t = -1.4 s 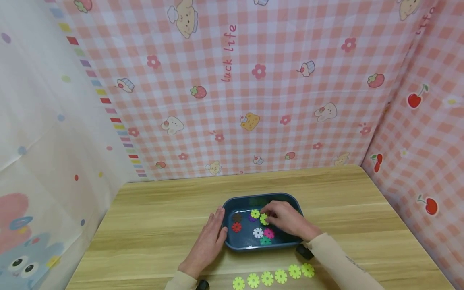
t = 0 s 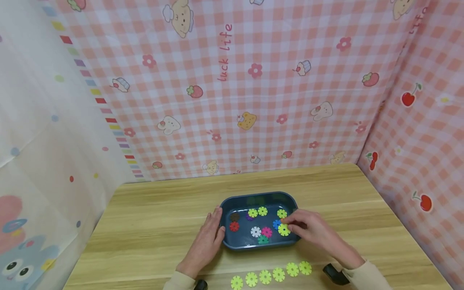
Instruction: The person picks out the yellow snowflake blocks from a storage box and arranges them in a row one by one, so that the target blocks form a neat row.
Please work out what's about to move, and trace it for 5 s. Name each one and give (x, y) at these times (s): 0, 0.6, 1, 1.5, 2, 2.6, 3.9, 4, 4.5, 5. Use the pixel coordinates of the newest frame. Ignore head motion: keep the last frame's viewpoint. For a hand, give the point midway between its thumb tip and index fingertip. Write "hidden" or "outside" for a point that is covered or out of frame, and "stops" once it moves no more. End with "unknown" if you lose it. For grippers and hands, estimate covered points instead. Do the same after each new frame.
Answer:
yellow snowflake block: (283, 230) (297, 238) (306, 243) (314, 251) (317, 260) (318, 263) stops
right hand: (281, 221) (295, 229) (302, 235) (310, 241) (312, 250) (313, 253) (279, 215) (275, 213) (263, 209) (259, 209)

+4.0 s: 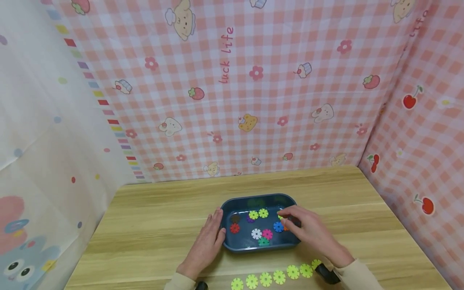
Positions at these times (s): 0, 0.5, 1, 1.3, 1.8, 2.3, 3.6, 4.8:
yellow snowflake block: (263, 213) (263, 213) (263, 213) (264, 213) (263, 216) (263, 221) (264, 222) (260, 223)
right hand: (275, 215) (264, 211) (259, 211) (259, 212) (258, 215) (259, 217) (259, 220) (254, 220)

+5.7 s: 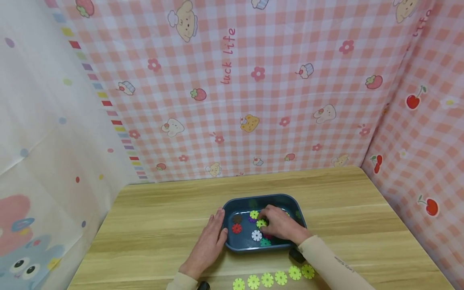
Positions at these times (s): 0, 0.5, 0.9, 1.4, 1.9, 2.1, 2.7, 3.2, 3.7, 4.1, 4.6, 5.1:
yellow snowflake block: (261, 224) (264, 219) (267, 218) (277, 220) (291, 228) (298, 232) (315, 244) (328, 253) (332, 258) (332, 261) stops
right hand: (256, 221) (258, 216) (263, 216) (273, 219) (284, 226) (290, 229) (308, 239) (320, 249) (323, 255) (323, 257) (324, 258) (318, 246)

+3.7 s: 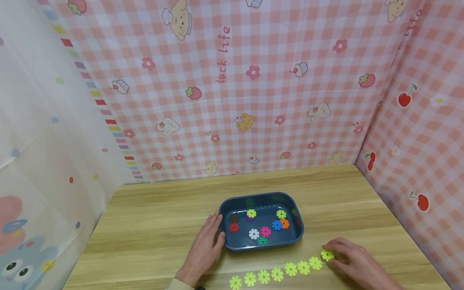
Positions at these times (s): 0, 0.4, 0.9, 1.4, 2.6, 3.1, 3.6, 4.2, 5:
right hand: (319, 251) (319, 253) (319, 255) (313, 243) (255, 212) (248, 213) (247, 216) stops

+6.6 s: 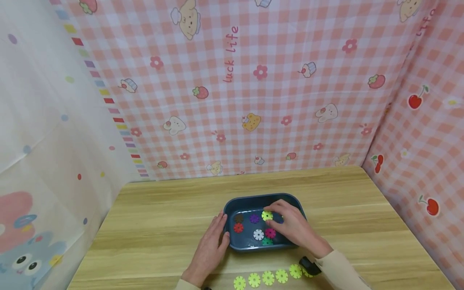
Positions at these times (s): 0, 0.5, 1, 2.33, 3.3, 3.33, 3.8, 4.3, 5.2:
yellow snowflake block: (267, 215) (277, 219) (289, 224) (320, 240) (341, 252) (342, 252) (349, 256) (347, 258) (348, 260)
right hand: (262, 213) (272, 217) (284, 222) (312, 235) (333, 248) (334, 248) (340, 252) (339, 253) (314, 227)

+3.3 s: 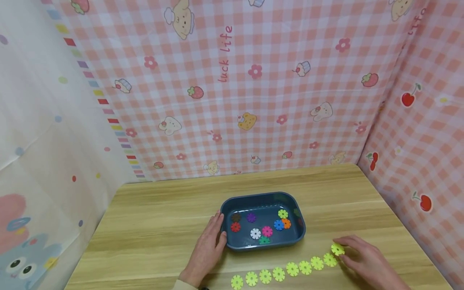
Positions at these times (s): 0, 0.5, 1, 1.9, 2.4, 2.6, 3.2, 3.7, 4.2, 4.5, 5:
yellow snowflake block: (283, 213) (283, 213) (283, 213) (283, 213) (283, 213) (283, 213) (283, 213) (275, 215) (268, 217) (264, 218) (263, 217)
right hand: (330, 246) (336, 249) (335, 251) (310, 225) (287, 217) (279, 215) (267, 213) (263, 214) (256, 217) (256, 216) (260, 214)

